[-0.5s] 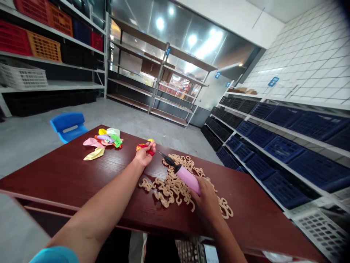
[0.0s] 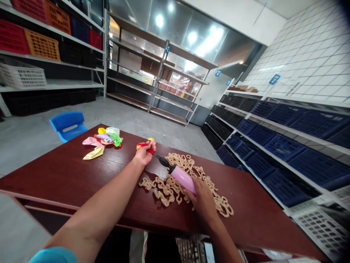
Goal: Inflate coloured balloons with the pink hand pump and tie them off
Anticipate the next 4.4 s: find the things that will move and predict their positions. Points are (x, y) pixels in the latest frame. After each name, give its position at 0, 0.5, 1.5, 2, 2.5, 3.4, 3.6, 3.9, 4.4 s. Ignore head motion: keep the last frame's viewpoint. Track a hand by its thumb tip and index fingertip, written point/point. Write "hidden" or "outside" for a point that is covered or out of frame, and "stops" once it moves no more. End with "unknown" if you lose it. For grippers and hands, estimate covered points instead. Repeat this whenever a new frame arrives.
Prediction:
red balloon with gold pattern: (143, 147) (142, 147) (141, 139) hidden hidden (152, 107) (157, 116) (146, 90) (156, 100)
pink hand pump: (182, 178) (175, 169) (169, 154) (174, 150) (174, 151) (176, 155) (178, 155) stops
left hand: (151, 146)/(149, 141) (154, 145)/(151, 141) (140, 134)/(150, 141) unknown
right hand: (188, 190)/(190, 177) (181, 181)/(184, 169) (178, 164)/(183, 155) (181, 163)/(186, 158) (178, 164)/(183, 158) stops

